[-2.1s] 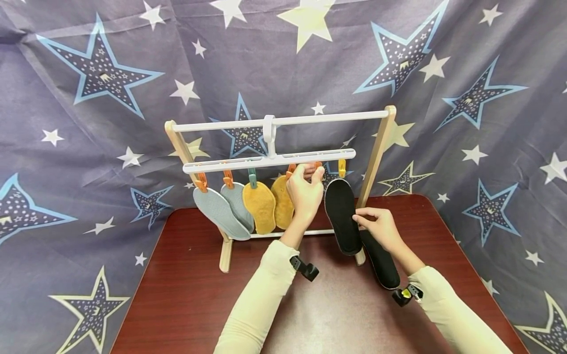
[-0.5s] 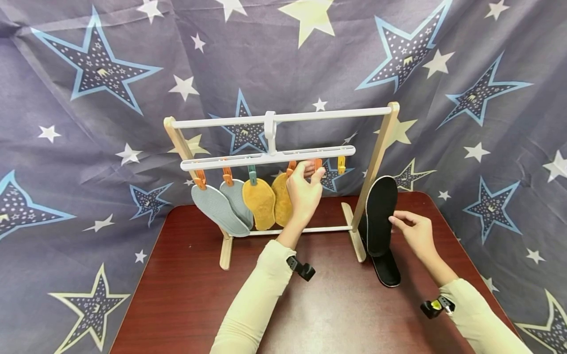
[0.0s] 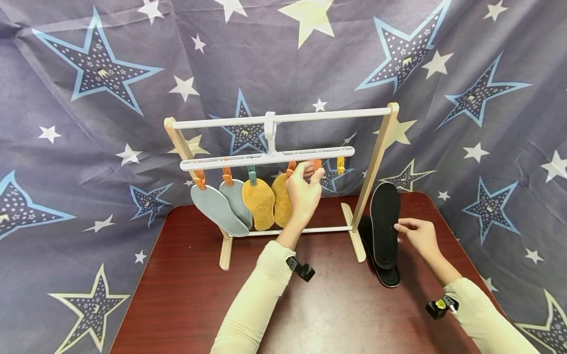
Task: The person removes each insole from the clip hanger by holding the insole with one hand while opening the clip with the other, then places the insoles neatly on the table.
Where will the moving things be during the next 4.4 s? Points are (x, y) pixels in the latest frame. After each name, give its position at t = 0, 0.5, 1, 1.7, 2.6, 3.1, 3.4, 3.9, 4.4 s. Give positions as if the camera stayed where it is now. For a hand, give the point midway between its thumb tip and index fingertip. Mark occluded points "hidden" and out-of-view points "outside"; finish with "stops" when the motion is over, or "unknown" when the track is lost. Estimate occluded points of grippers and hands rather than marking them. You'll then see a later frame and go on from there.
black insole: (384, 225) (381, 233) (381, 240) (379, 245) (379, 247) stops
right hand: (386, 223) (383, 230) (381, 234) (379, 239) (378, 242) stops

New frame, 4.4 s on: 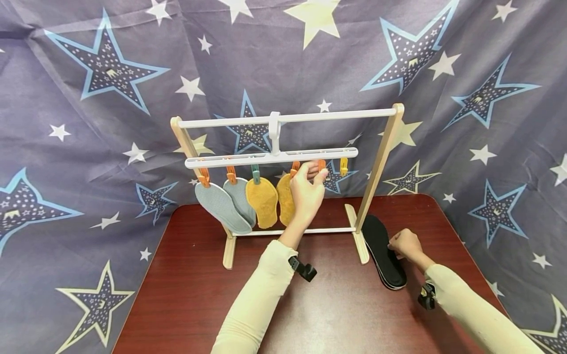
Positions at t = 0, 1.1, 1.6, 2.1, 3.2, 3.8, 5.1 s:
black insole: (383, 251) (381, 251) (389, 255) (395, 261) (371, 244) stops
white clip hanger: (273, 157) (273, 158) (274, 157) (277, 157) (279, 157) (285, 154) (286, 154)
left hand: (315, 166) (314, 167) (317, 167) (320, 166) (322, 164) (313, 166) (295, 167)
right hand: (381, 247) (381, 248) (381, 248) (381, 248) (381, 244) (370, 232) (315, 201)

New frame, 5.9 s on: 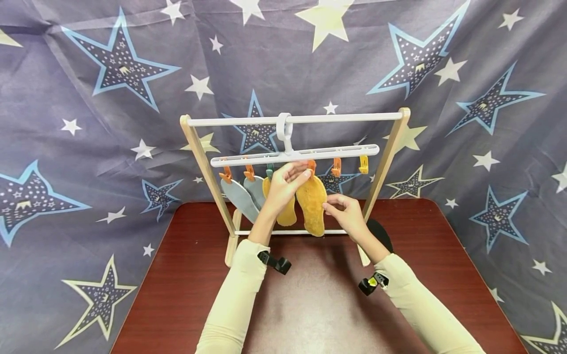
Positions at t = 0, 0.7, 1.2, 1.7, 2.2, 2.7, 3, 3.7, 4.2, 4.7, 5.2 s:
yellow insole: (312, 205) (310, 208) (311, 209) (311, 209) (310, 210) (310, 210) (310, 210) (313, 210) (315, 211) (322, 212) (337, 213)
right hand: (315, 202) (315, 204) (314, 204) (314, 204) (314, 204) (313, 204) (314, 204) (315, 204) (318, 204) (326, 206) (341, 207)

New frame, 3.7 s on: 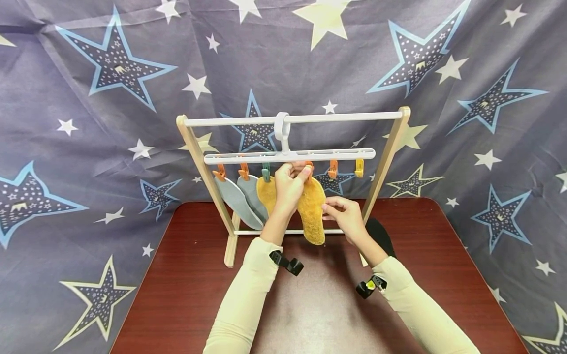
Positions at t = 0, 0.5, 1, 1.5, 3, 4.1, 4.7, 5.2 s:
yellow insole: (312, 210) (314, 211) (321, 212) (336, 214) (386, 226) (389, 242) (387, 245) (386, 247)
right hand: (314, 204) (317, 204) (325, 206) (340, 207) (389, 220) (388, 233) (385, 235) (383, 235)

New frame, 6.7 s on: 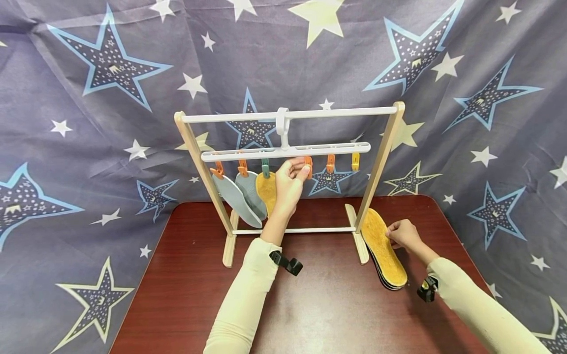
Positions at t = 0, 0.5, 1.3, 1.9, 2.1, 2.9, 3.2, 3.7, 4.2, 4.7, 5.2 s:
yellow insole: (383, 248) (382, 248) (382, 249) (383, 249) (383, 249) (383, 250) (383, 250) (383, 251) (375, 233) stops
left hand: (300, 164) (300, 163) (300, 164) (300, 164) (300, 164) (300, 163) (301, 163) (292, 167) (266, 173) stops
right hand: (378, 234) (377, 235) (381, 237) (383, 238) (383, 238) (384, 238) (384, 239) (384, 240) (380, 235) (351, 218) (319, 199)

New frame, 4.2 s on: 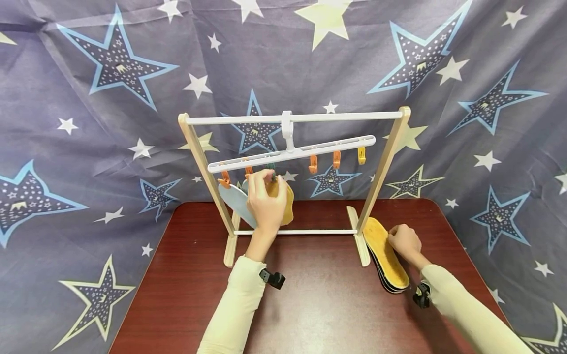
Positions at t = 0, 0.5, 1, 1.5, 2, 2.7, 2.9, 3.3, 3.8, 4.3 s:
right hand: (382, 237) (353, 220) (322, 200) (301, 196) (289, 192) stops

